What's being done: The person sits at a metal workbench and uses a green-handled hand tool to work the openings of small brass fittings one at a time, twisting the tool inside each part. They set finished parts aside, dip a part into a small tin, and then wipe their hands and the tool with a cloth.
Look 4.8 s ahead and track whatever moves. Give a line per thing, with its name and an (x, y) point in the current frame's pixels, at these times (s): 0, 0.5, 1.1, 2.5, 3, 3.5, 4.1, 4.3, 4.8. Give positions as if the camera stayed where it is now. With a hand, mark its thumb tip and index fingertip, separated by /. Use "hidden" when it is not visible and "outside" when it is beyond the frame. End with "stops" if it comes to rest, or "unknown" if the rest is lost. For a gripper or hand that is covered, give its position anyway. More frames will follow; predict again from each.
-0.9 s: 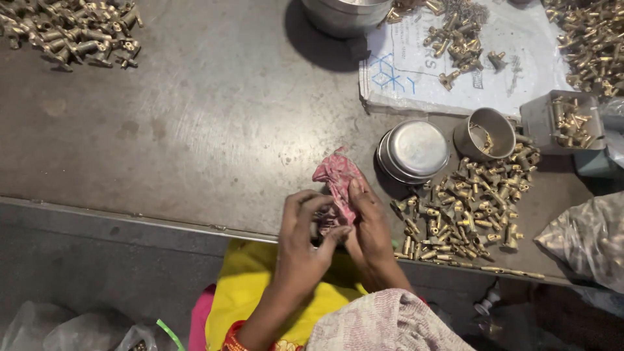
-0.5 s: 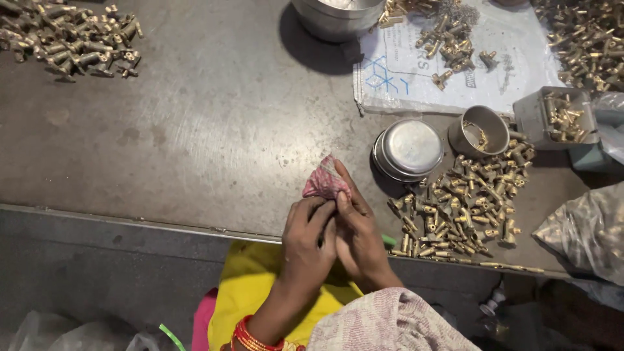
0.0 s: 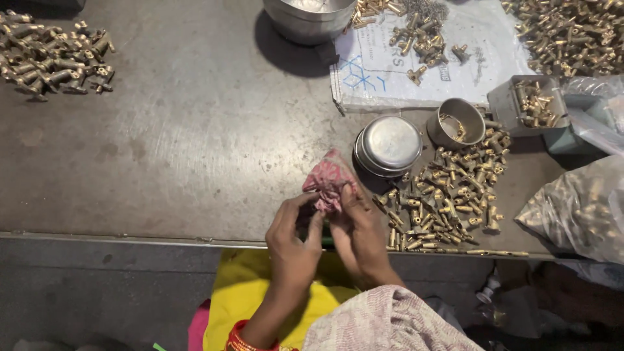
pink patterned cloth: (330, 181) (385, 149) (527, 17) hidden hidden outside (285, 181) (265, 193) (267, 194)
left hand: (321, 213)/(315, 195) (308, 212)/(306, 197) (268, 201)/(263, 188) (277, 199)/(271, 194) (281, 197)/(276, 193) (279, 196)/(274, 193) (276, 203)/(269, 194) (272, 208)/(267, 200) (273, 210)/(264, 196)
right hand: (348, 187)/(332, 169) (384, 163)/(383, 139) (533, 23)/(541, 5) unknown

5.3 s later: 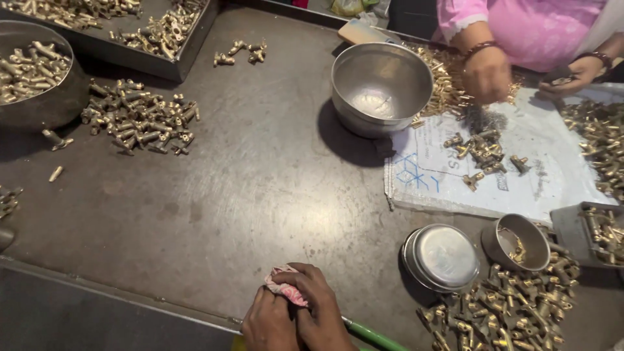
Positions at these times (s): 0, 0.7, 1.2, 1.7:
pink patterned cloth: (286, 286) (310, 285) (304, 290) (306, 290)
right hand: (305, 305)/(278, 279) (310, 294)/(299, 272) (304, 288)/(298, 270) (305, 287)/(296, 269)

